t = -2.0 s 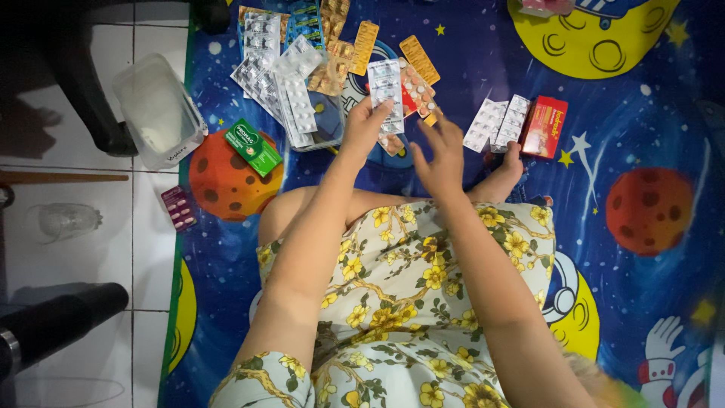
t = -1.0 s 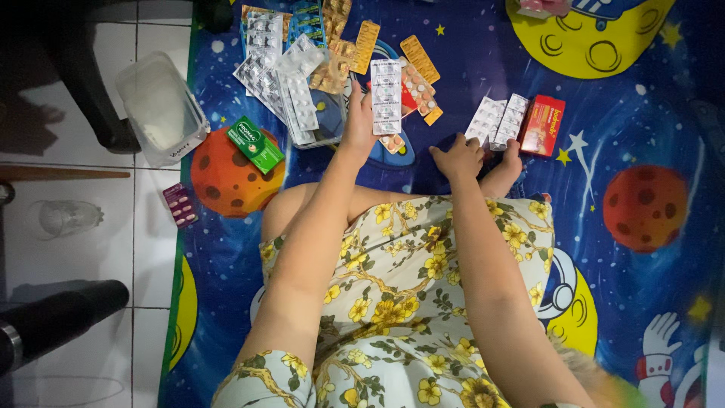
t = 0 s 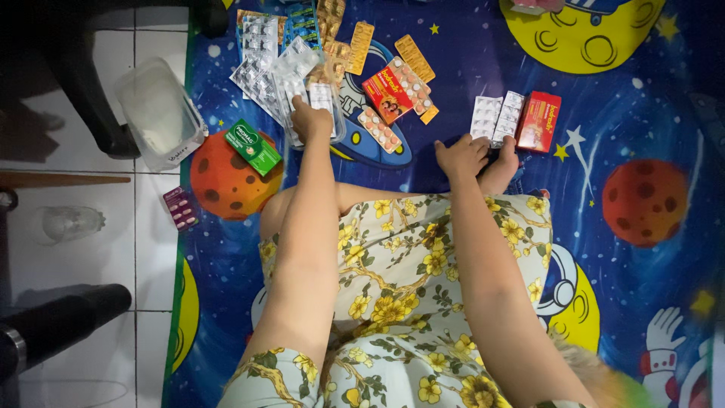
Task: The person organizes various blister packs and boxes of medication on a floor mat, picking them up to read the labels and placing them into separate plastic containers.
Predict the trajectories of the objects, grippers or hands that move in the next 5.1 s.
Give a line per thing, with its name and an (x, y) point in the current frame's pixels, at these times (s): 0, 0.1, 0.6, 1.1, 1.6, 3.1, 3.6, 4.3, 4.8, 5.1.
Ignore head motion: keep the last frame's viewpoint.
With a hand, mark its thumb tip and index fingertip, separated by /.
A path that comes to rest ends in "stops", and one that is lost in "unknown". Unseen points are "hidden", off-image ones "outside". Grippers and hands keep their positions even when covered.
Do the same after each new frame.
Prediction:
white blister strip: (322, 102) (321, 103) (322, 117) stops
white blister strip: (484, 119) (484, 118) (461, 88) (420, 97) (410, 102) (406, 102) (403, 107) (410, 108) (391, 113) (381, 111)
left hand: (319, 112)/(298, 97) (321, 113)/(307, 102) (346, 105)/(334, 91) (401, 118)/(404, 112) (393, 114)/(397, 113) (387, 114)/(390, 114) (387, 120)/(390, 115) (397, 123)/(402, 117) (378, 98)/(412, 118) (358, 90)/(401, 105)
right hand: (436, 143)/(470, 137) (438, 142)/(472, 138) (447, 125)/(459, 112) (430, 136)/(429, 125) (418, 134)/(421, 115) (432, 133)/(436, 132) (452, 131)/(459, 130) (424, 138)/(420, 138) (392, 153)/(401, 139) (392, 154)/(395, 142)

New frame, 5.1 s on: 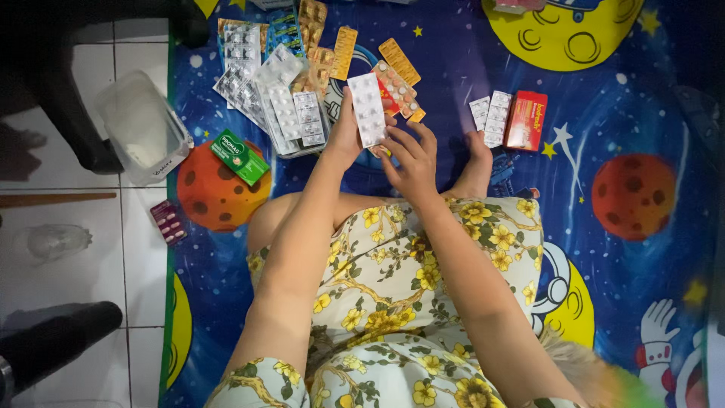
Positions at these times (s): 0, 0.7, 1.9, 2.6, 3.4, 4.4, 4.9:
white blister strip: (367, 110) (368, 111) (308, 110) (307, 126) stops
white blister strip: (497, 119) (497, 119) (502, 110) (417, 134) (400, 126) stops
left hand: (344, 89)/(388, 103) (341, 88)/(387, 105) (301, 116)/(291, 111) (392, 133)/(397, 116) (385, 130)/(383, 95) stops
right hand: (381, 154)/(383, 141) (384, 152)/(383, 142) (484, 126)/(493, 125) (428, 156)/(437, 128) (405, 164)/(418, 122) stops

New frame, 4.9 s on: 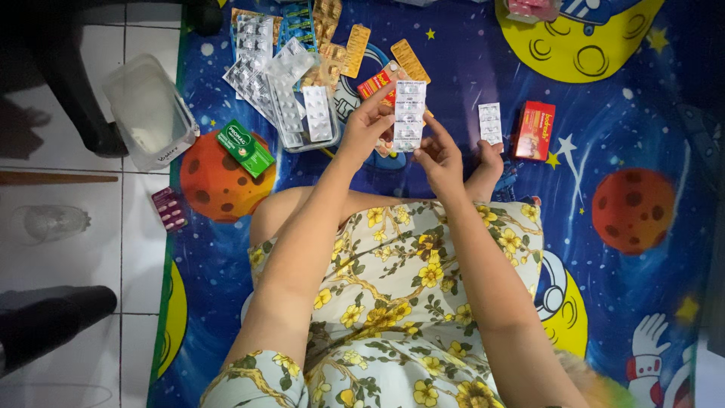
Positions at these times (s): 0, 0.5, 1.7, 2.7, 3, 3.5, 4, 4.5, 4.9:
white blister strip: (409, 116) (413, 111) (379, 114) (372, 113) (364, 108) (313, 97) (324, 109) stops
white blister strip: (491, 125) (491, 125) (491, 119) (489, 119) (488, 119) (484, 100) (444, 97) (430, 103) (422, 97)
left hand: (394, 120)/(393, 83) (393, 119)/(395, 90) (358, 89)/(392, 94) (353, 88)/(387, 96) (349, 91)/(374, 94) (322, 109)/(291, 88) (360, 100)/(340, 74) (410, 128)/(409, 90) (403, 123)/(400, 86)
right hand: (415, 153)/(425, 116) (423, 145)/(429, 121) (480, 134)/(485, 134) (465, 136)/(481, 137) (468, 133)/(482, 135) (493, 110)/(494, 104) (446, 121)/(456, 99) (430, 125)/(439, 99) (425, 130)/(432, 100)

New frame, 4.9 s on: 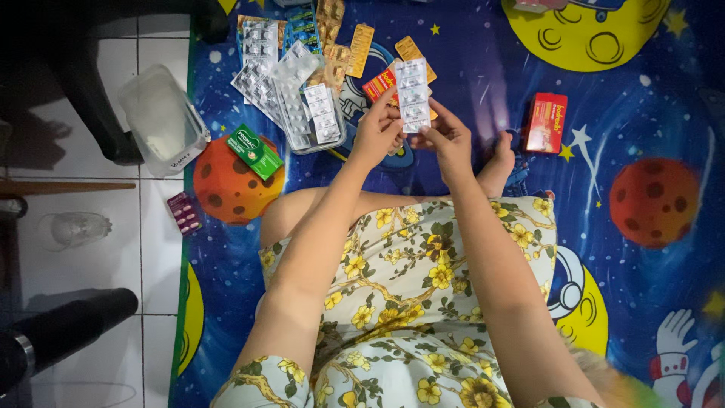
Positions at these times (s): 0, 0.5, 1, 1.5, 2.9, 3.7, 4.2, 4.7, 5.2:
white blister strip: (413, 95) (410, 94) (409, 94) (409, 93) (404, 100) (376, 89) stops
left hand: (401, 124)/(396, 87) (399, 120)/(393, 80) (398, 121)/(392, 79) (396, 122)/(388, 78) (391, 104)/(392, 81) (350, 89)/(390, 90) stops
right hand: (422, 130)/(428, 99) (420, 128)/(425, 99) (422, 129)/(424, 99) (421, 130)/(425, 100) (413, 134)/(419, 106) (383, 154)/(383, 133) stops

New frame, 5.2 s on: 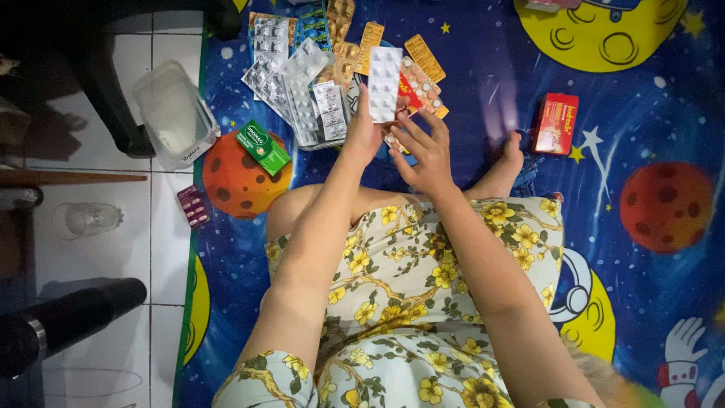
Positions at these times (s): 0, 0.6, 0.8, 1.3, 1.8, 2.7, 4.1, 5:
white blister strip: (384, 84) (321, 99) (321, 104) (341, 88) (383, 42) outside hidden hidden
clear plastic container with blister strips: (317, 108) (317, 108) (306, 101) (322, 83) (373, 29) outside hidden hidden
red Bodrexin Demam box: (407, 93) (407, 93) (407, 93) (407, 93) (407, 93) (394, 88) (457, 113) (455, 99)
left hand: (358, 87)/(395, 90) (332, 104)/(321, 110) (302, 111)/(280, 103) (301, 99)/(299, 92) (350, 70)/(320, 62) (229, 110)/(195, 85) (414, 110)/(420, 95) (421, 111)/(424, 81)
right hand: (394, 150)/(394, 128) (395, 150)/(395, 131) (392, 155)/(390, 137) (380, 153)/(379, 125) (415, 86)/(416, 78) (400, 117)/(410, 84) (484, 144)/(507, 92) (479, 126)/(487, 104)

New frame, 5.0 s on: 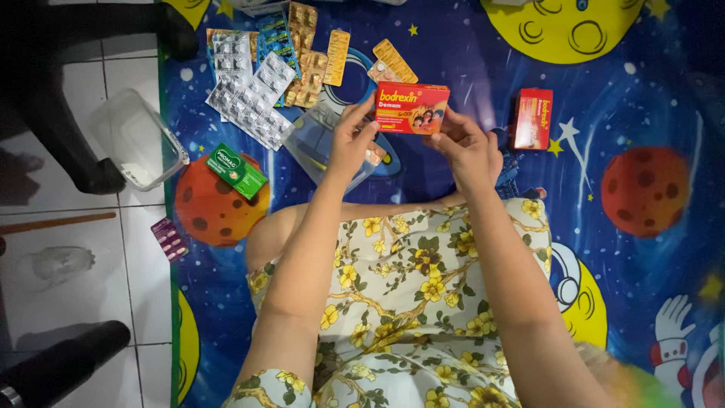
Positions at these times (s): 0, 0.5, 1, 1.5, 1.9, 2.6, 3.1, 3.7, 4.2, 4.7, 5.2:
red Bodrexin Demam box: (411, 109) (409, 108) (419, 107) (415, 106) (414, 108) (408, 114) (383, 124) (392, 121) (411, 131) (404, 122) (386, 119)
left hand: (377, 125)/(376, 95) (376, 125)/(374, 96) (389, 134)/(384, 98) (381, 129)/(376, 97) (383, 131)/(380, 106) (374, 119)/(395, 124) (334, 105)/(392, 109) (342, 103)/(380, 110) (406, 151)/(406, 137) (384, 131)/(378, 110) (366, 110)/(362, 92)
right hand: (438, 135)/(444, 111) (437, 134)/(443, 108) (440, 132)/(448, 102) (443, 134)/(449, 104) (441, 132)/(448, 105) (416, 146)/(429, 108) (397, 157)/(414, 119) (408, 151)/(450, 102) (437, 127)/(438, 111) (430, 137)/(450, 95) (396, 163)/(419, 117)

